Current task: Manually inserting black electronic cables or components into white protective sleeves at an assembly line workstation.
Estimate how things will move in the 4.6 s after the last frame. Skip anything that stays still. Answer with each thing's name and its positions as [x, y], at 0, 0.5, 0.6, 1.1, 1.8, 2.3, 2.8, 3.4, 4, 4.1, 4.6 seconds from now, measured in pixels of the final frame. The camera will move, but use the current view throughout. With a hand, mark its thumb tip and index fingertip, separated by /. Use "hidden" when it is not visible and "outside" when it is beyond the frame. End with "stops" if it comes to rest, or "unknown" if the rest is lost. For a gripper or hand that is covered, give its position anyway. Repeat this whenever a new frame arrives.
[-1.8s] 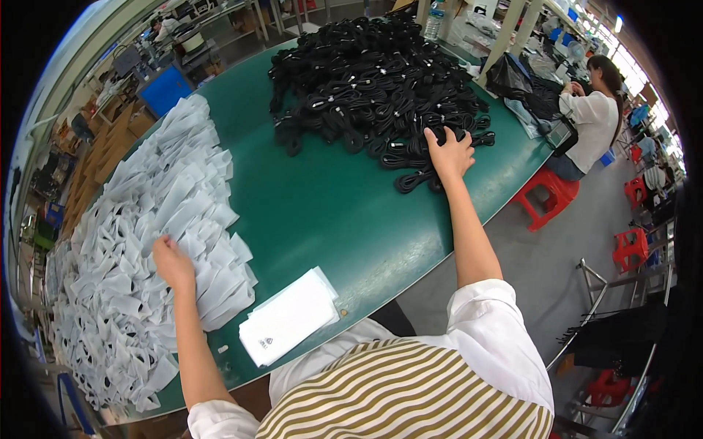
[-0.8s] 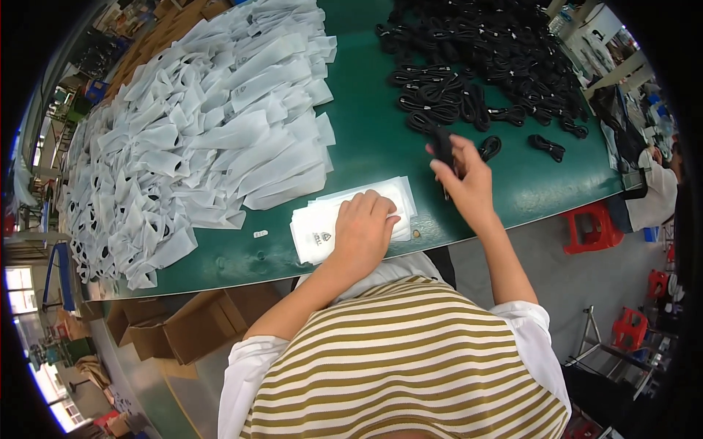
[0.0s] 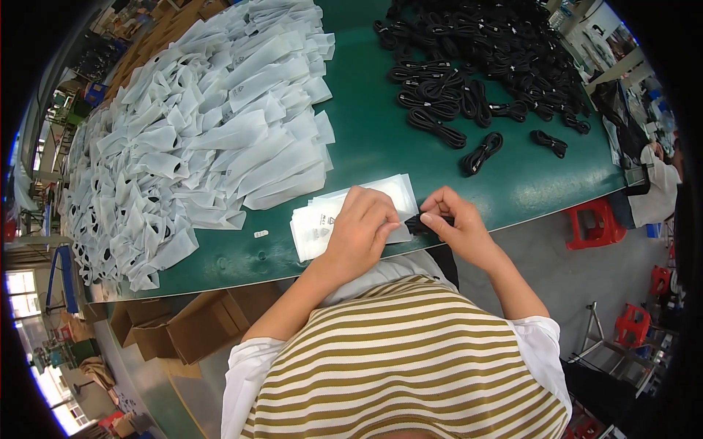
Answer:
coiled black cable: [437, 127] [437, 127] [437, 127] [437, 127] [417, 129] [435, 200] [424, 221] hidden hidden hidden hidden
coiled black cable: [481, 154] [481, 154] [481, 154] [481, 154] [481, 154] [481, 154] [481, 154] [486, 145] [442, 189] [432, 197] [428, 221]
translucent white sleeve: [354, 219] [363, 197] [333, 190] [264, 184] hidden hidden hidden hidden hidden hidden hidden
translucent white sleeve: hidden hidden [341, 226] [341, 226] [341, 226] [353, 224] [352, 213] [233, 103] hidden hidden hidden
left hand: [391, 222]/[389, 218] [343, 185]/[343, 186] [306, 174]/[312, 173] [236, 169]/[234, 170] [380, 203]/[377, 190] [383, 215]/[382, 212] [383, 221]/[385, 219] [207, 99]/[209, 94] [390, 215]/[387, 209] [386, 215]/[383, 209] [388, 222]/[387, 219]
right hand: [421, 226]/[418, 208] [388, 204]/[382, 182] [362, 207]/[351, 183] [259, 109]/[260, 99] [448, 143]/[446, 128] [463, 212]/[453, 191] [427, 232]/[415, 214] [476, 154]/[480, 140] [449, 211]/[443, 180] [448, 214]/[436, 187] [435, 231]/[419, 213]

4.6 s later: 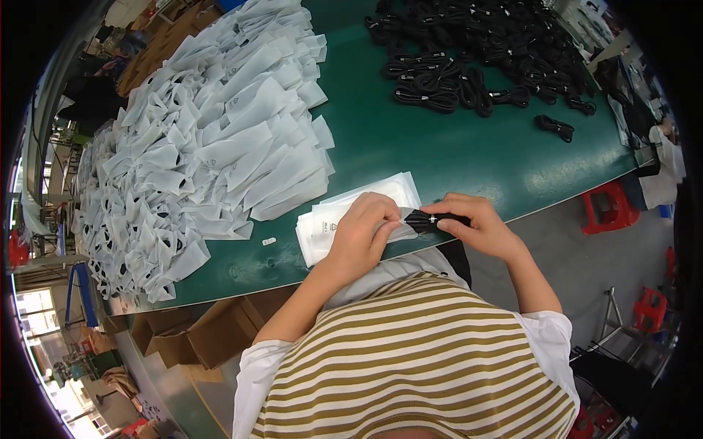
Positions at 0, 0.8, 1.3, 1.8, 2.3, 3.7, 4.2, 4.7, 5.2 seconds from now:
coiled black cable: [424, 100] [424, 100] [424, 100] [430, 111] [439, 198] hidden hidden hidden hidden
coiled black cable: hidden hidden hidden [429, 84] [429, 84] [427, 82] [437, 171] [429, 228] [407, 212]
translucent white sleeve: [354, 223] [376, 216] [286, 179] [288, 121] hidden hidden hidden hidden hidden
translucent white sleeve: hidden hidden [353, 223] [353, 223] [353, 226] [241, 100] hidden hidden hidden
translucent white sleeve: hidden hidden hidden hidden hidden [357, 225] [353, 226] [353, 225] [376, 217]
left hand: [394, 221]/[392, 219] [380, 210]/[375, 209] [255, 155]/[259, 154] [288, 115]/[280, 104] [394, 221]/[390, 217] [214, 89]/[202, 86] [400, 219]/[396, 212] [396, 219]/[395, 217] [376, 208]/[371, 206]
right hand: [442, 227]/[424, 211] [409, 231]/[402, 219] [407, 149]/[403, 127] [445, 123]/[448, 115] [458, 210]/[458, 198] [451, 74]/[439, 59] [450, 177]/[437, 172] [446, 225]/[431, 213] [426, 227]/[423, 211]

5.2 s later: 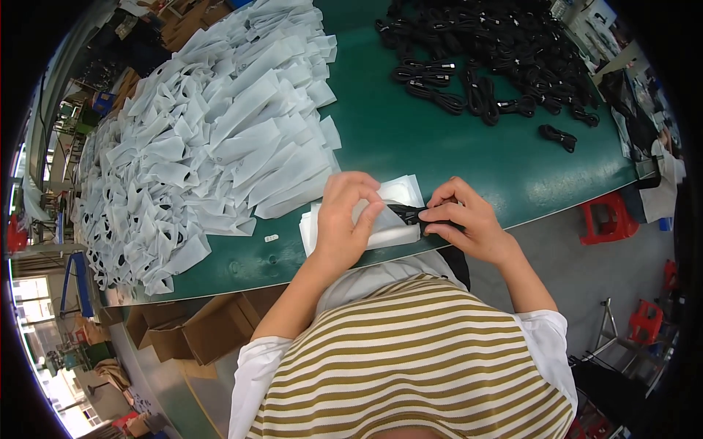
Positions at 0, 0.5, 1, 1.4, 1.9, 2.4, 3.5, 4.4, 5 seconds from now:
coiled black cable: [411, 214] [393, 193] hidden hidden hidden hidden hidden hidden hidden
coiled black cable: [436, 97] [436, 97] [436, 97] [436, 97] [426, 93] [435, 157] [426, 213] hidden hidden
coiled black cable: [473, 95] [473, 95] [473, 95] [473, 95] [473, 95] [473, 95] [473, 95] [467, 101] [430, 204]
translucent white sleeve: [379, 218] [374, 201] [367, 217] [375, 210] [238, 71] hidden hidden hidden hidden
translucent white sleeve: hidden hidden hidden hidden [360, 227] [354, 225] [358, 209] hidden hidden
left hand: [380, 210]/[375, 207] [378, 190]/[374, 192] [362, 168]/[379, 167] [357, 170]/[377, 162] [235, 88]/[216, 70] [407, 234]/[408, 221] [395, 212]/[394, 210] [356, 171]/[348, 154] [384, 213]/[382, 210]
right hand: [429, 230]/[426, 214] [403, 206]/[402, 170] [380, 206]/[377, 178] [383, 184]/[387, 182] [442, 93]/[446, 83] [447, 166]/[441, 154] [425, 221]/[417, 205] [478, 118]/[487, 107] [467, 193]/[454, 204]

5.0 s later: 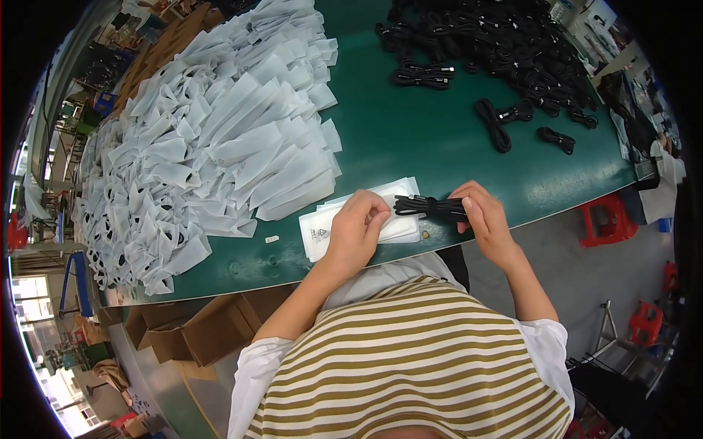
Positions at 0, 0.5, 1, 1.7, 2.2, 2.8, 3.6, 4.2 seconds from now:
coiled black cable: [429, 206] [431, 231] [410, 212] hidden hidden hidden hidden hidden
coiled black cable: [493, 125] [493, 125] [493, 125] [489, 117] [481, 145] [423, 212] [409, 225] [424, 235]
translucent white sleeve: [357, 225] [355, 235] [374, 215] [226, 94] hidden hidden hidden hidden
translucent white sleeve: hidden hidden hidden [365, 221] [365, 221] [356, 225] [351, 231] [355, 221]
left hand: [384, 215]/[382, 212] [395, 231]/[395, 228] [386, 214]/[380, 213] [199, 79]/[198, 83] [382, 197]/[377, 182] [389, 216]/[386, 211] [393, 232]/[392, 228] [398, 233]/[392, 230]
right hand: [466, 195]/[454, 206] [444, 217]/[441, 232] [408, 233]/[405, 213] [489, 122]/[495, 108] [481, 145]/[481, 134] [436, 220]/[426, 198] [417, 240]/[405, 222] [414, 246]/[416, 226]

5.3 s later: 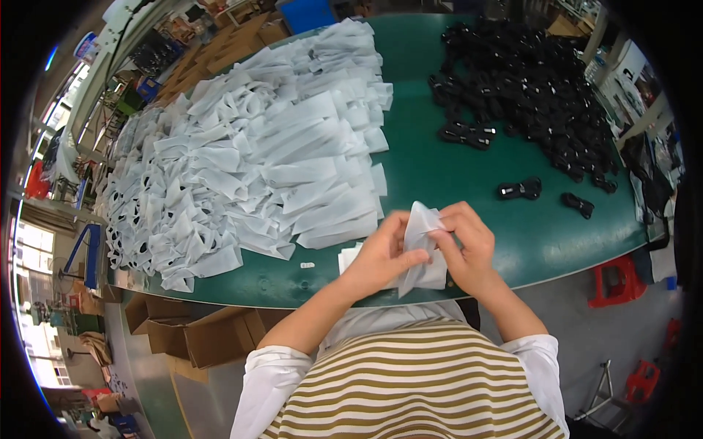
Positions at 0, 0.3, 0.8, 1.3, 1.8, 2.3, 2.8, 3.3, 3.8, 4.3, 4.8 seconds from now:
coiled black cable: [465, 138] [464, 140] [473, 160] [460, 265] [438, 233] hidden hidden hidden hidden hidden hidden
coiled black cable: [520, 190] [520, 190] [520, 190] [520, 190] [520, 190] [516, 199] [479, 257] [481, 272] [494, 237] hidden hidden
coiled black cable: [470, 128] [470, 128] [470, 128] [470, 128] [470, 128] [470, 128] [470, 128] [470, 128] [470, 128] [488, 153] [482, 216]
translucent white sleeve: [418, 244] [320, 128] hidden hidden hidden hidden hidden hidden hidden hidden hidden
translucent white sleeve: hidden [394, 268] [388, 263] [391, 266] [421, 245] [425, 180] stops
translucent white sleeve: hidden hidden hidden hidden hidden [403, 263] [394, 265] [401, 252] [420, 239] [421, 175] [418, 190]
left hand: [424, 246]/[428, 238] [314, 148]/[305, 117] [426, 270]/[429, 256] [423, 265]/[423, 260] [426, 240]/[420, 235] [421, 169]/[415, 159] [424, 266]/[423, 259] [436, 268]/[438, 264] [434, 227]/[428, 225] [424, 159]/[417, 153] [424, 262]/[423, 257]
right hand: [429, 234]/[433, 225] [479, 149]/[479, 134] [489, 174]/[489, 163] [481, 270]/[474, 259] [460, 245]/[454, 226] [515, 212]/[520, 188] [472, 267]/[469, 244] [458, 281]/[454, 267] [454, 261]/[455, 243] [493, 161]/[498, 143] [499, 222]/[486, 215]

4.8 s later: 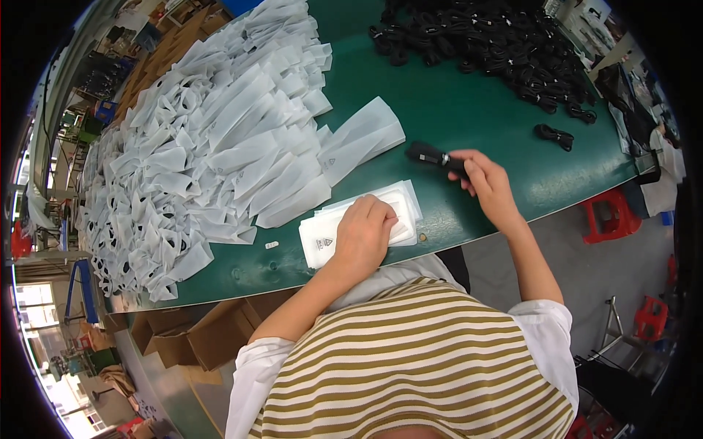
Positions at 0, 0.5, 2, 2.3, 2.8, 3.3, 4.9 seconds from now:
coiled black cable: [439, 159] [431, 218] hidden hidden hidden hidden hidden
translucent white sleeve: [357, 128] [357, 128] [357, 128] [368, 119] [291, 30] hidden hidden
translucent white sleeve: [367, 144] [367, 144] hidden [381, 151] [295, 39] hidden hidden
translucent white sleeve: [354, 230] [356, 230] [384, 133] [379, 129] [294, 31] hidden hidden
left hand: [390, 219]/[387, 214] [400, 221]/[396, 217] [391, 163]/[378, 131] [360, 147]/[356, 117] [277, 61]/[274, 30] [250, 82]/[258, 62] [301, 299]/[301, 304]
right hand: [465, 163]/[450, 158] [452, 203]/[440, 208] [412, 113]/[402, 124] [416, 121]/[409, 120] [491, 144]/[485, 140] [355, 66]/[360, 53] [518, 244]/[512, 245]

